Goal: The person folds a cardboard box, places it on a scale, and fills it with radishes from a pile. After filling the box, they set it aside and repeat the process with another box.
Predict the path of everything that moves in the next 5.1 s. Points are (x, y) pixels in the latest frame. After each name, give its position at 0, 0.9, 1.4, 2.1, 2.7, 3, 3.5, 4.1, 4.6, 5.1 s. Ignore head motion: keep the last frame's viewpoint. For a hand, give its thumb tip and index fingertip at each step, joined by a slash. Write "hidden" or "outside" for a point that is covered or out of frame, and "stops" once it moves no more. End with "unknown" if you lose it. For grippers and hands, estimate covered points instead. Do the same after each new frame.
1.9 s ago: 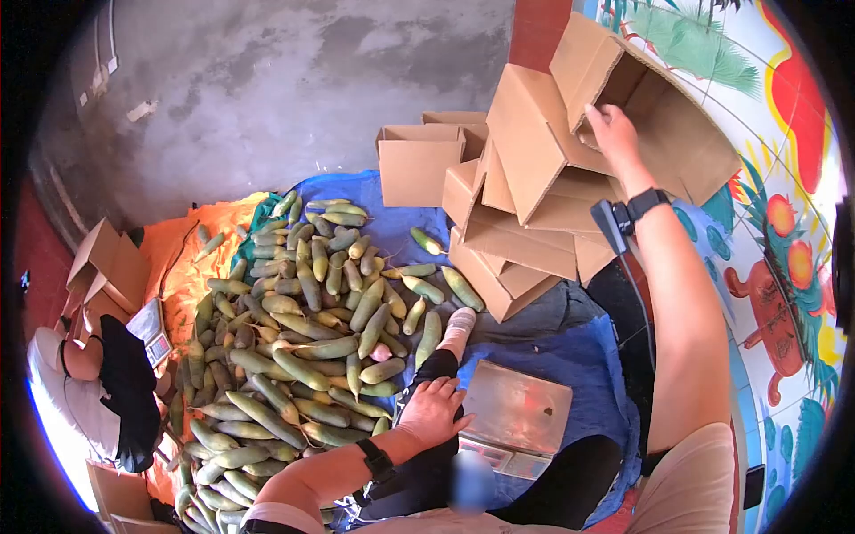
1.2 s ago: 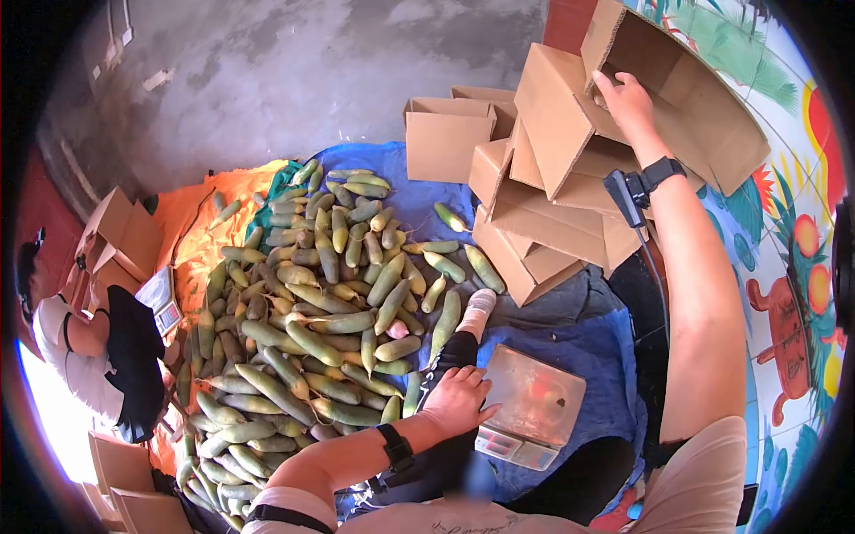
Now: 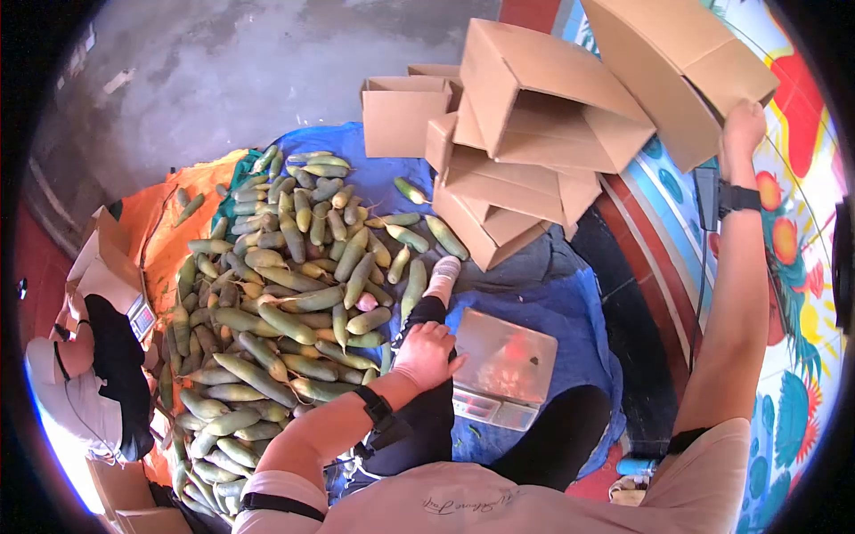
open cardboard box: (679, 69) (741, 300) (655, 358) (558, 351) (531, 356) (530, 353) (544, 344) (539, 339) (546, 332) (546, 332)
left hand: (462, 357)/(449, 342) (463, 364)/(450, 348) (459, 359)/(445, 346) (449, 357)/(438, 344) (443, 359)/(434, 344) (443, 358)/(435, 343) (449, 356)/(438, 344) (454, 360)/(446, 346) (454, 359)/(448, 341) (314, 371)/(299, 353)
right hand: (740, 97)/(735, 98) (820, 357)/(814, 344) (739, 346)/(731, 339) (620, 311)/(613, 305) (527, 345)/(529, 330) (553, 412)/(554, 388) (574, 399)/(577, 390) (595, 408)/(602, 386) (606, 418)/(616, 399) unknown

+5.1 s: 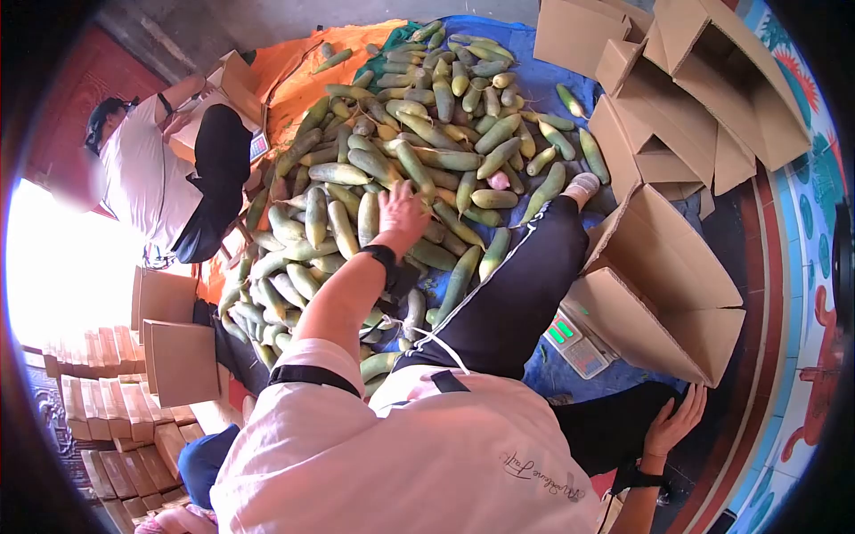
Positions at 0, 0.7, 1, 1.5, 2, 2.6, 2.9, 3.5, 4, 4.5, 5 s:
thick green radish: (342, 230) (350, 209) (354, 221) (383, 257) (477, 176) (654, 322) (689, 299) (678, 291) (637, 276) (622, 315) (622, 315)
left hand: (426, 217)/(418, 195) (366, 238)/(369, 214) (369, 263)/(371, 242) (402, 287)/(390, 268) (435, 172)/(412, 175) (629, 275)/(610, 282) (636, 241)/(631, 229) (595, 287)/(616, 257) (600, 291)/(628, 265) (599, 284)/(621, 267) (585, 313)/(621, 289)

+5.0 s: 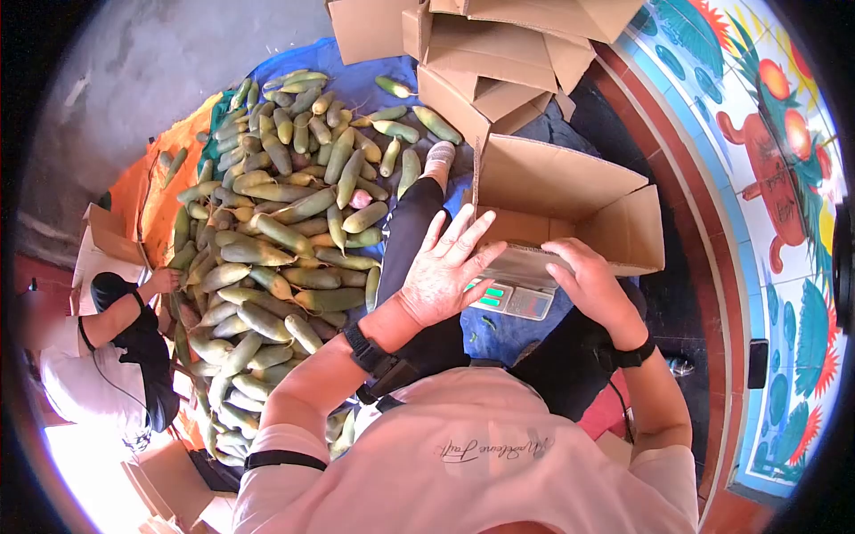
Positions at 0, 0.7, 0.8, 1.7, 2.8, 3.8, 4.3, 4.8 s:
yellowish green radish: (303, 334) (303, 334) (303, 334) (261, 321) (314, 240) (559, 232) (583, 234) (546, 228)
left hand: (483, 285)/(502, 245) (467, 308)/(481, 306) (470, 307)/(484, 304) (302, 317)/(300, 303) (311, 247)/(289, 235) (555, 224)/(541, 201) (507, 254)/(507, 218) (505, 252)/(508, 213)
right hand: (551, 268)/(549, 248) (589, 289)/(590, 270) (592, 287)/(595, 268) (614, 283)/(625, 255) (614, 284)/(626, 259) (600, 264)/(623, 231) (602, 231)/(609, 221) (606, 224)/(607, 228)

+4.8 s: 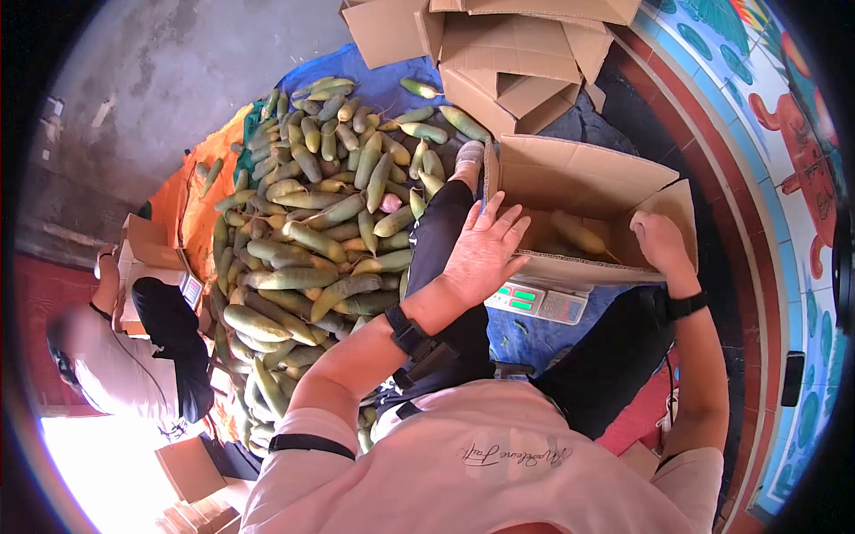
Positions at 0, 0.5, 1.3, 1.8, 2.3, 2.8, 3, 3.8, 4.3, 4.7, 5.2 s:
long curved green radish: (343, 292) (343, 292) (351, 291) (371, 293) (403, 174) (575, 215) (581, 223) (549, 231) stops
left hand: (521, 260)/(524, 219) (471, 240)/(462, 198) (331, 311)/(316, 298) (355, 302)/(359, 308) (364, 216)/(379, 214) (560, 201)/(545, 195) (572, 205)/(558, 204) (416, 161)/(424, 158) (354, 263)/(354, 261) (371, 323)/(365, 309) (365, 330)/(364, 319)
right hand: (635, 225)/(636, 229) (654, 286)/(661, 261) unknown

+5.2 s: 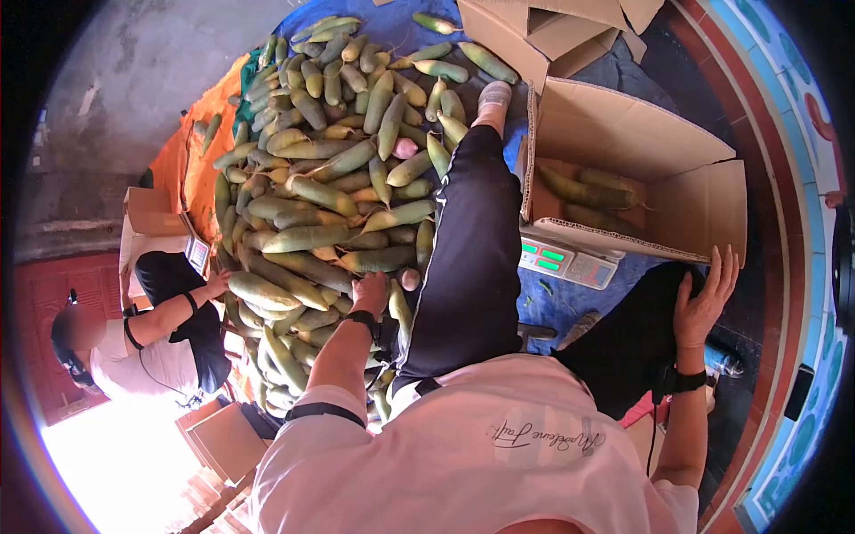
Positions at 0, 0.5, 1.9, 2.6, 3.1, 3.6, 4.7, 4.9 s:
green radish: (373, 294) (372, 301) (611, 177) (581, 192) (581, 192) (581, 192) hidden hidden
left hand: (380, 289)/(378, 276) (384, 298)/(376, 290) (615, 197)/(605, 166) (388, 245)/(384, 237) (415, 286)/(408, 274) (405, 263)/(396, 252) (519, 145)/(517, 124) (382, 181)/(382, 180)

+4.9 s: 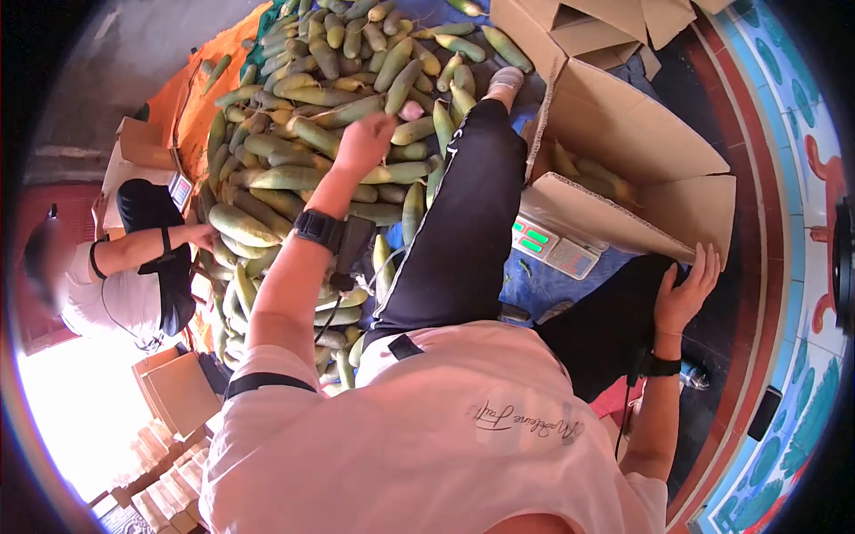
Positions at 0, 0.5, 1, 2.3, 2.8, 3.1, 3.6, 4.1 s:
slender pale green radish: (382, 260) (388, 267) (393, 272) (579, 117) (600, 173) stops
large green radish: (287, 178) (287, 178) (287, 178) (287, 178) (287, 178) (287, 178) (302, 177) (323, 187)
left hand: (392, 124)/(391, 125) (388, 250)/(387, 239) (390, 276)/(388, 260) (567, 140)/(528, 114) (510, 112)/(510, 105) (332, 156)/(326, 148) (286, 190)/(281, 164) (303, 209)/(290, 193)

